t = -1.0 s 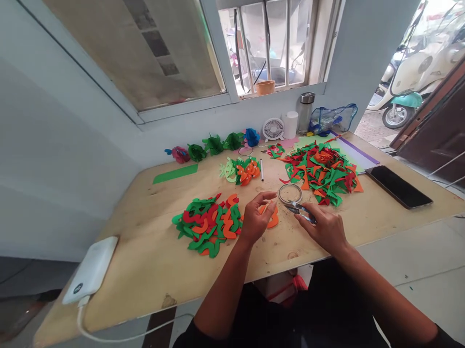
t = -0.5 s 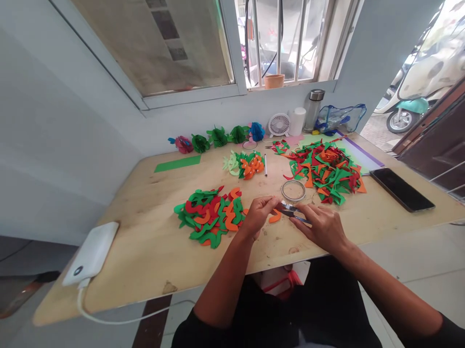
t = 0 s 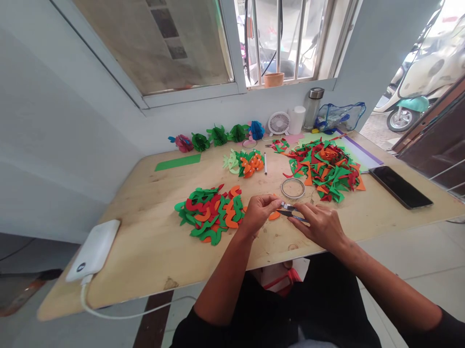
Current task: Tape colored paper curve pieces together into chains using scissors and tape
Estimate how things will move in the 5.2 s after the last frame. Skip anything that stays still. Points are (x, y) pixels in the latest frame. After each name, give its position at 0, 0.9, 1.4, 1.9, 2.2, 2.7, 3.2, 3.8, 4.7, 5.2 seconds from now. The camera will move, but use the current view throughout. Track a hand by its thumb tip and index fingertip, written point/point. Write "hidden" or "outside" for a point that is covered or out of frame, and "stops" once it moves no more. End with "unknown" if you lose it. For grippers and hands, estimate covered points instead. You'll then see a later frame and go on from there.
orange curved paper piece: (275, 216) (275, 214) (276, 200) (277, 199) (277, 198) (274, 206) (275, 214) (278, 211) (275, 211) (279, 209)
left hand: (282, 201)/(286, 206) (275, 194)/(281, 196) (285, 202)/(284, 194) (290, 205)/(287, 195) (288, 202)/(283, 193) (284, 204)/(280, 187) (284, 209)/(290, 196) (281, 211)/(287, 188) (277, 210)/(278, 186) (283, 211)/(296, 195)

